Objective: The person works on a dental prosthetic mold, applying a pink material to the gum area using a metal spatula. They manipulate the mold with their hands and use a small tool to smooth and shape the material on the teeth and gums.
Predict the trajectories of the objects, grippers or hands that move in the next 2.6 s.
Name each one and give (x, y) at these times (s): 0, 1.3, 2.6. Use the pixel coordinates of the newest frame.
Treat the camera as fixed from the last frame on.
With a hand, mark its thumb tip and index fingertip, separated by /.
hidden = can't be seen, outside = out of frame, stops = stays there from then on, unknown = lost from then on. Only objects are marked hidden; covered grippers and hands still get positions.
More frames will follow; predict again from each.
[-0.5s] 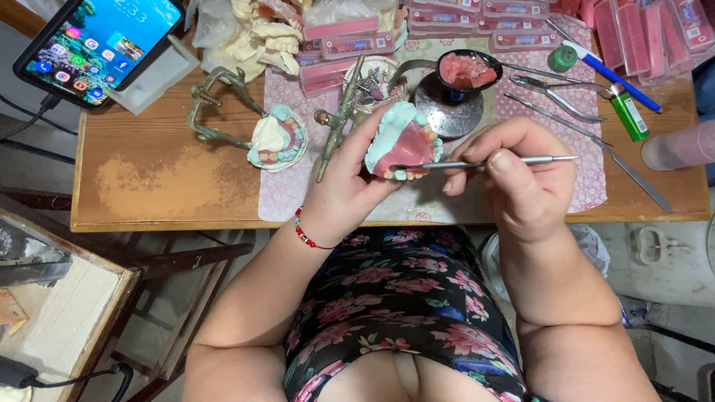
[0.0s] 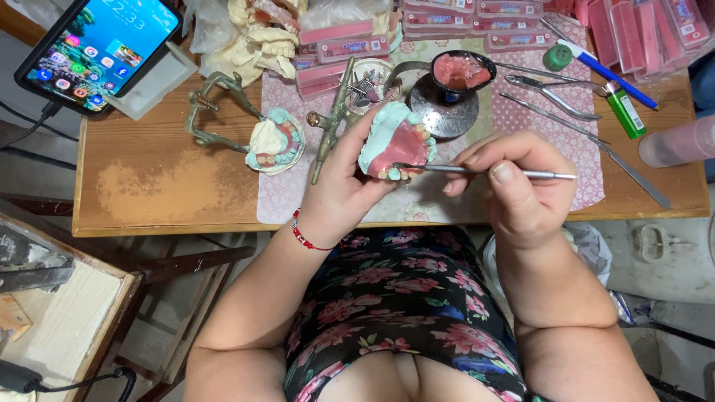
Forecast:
metal wax spatula: (484, 171) (482, 187) (573, 107)
right hand: (496, 166)/(477, 162) (495, 188)/(462, 178) (582, 93)/(569, 94)

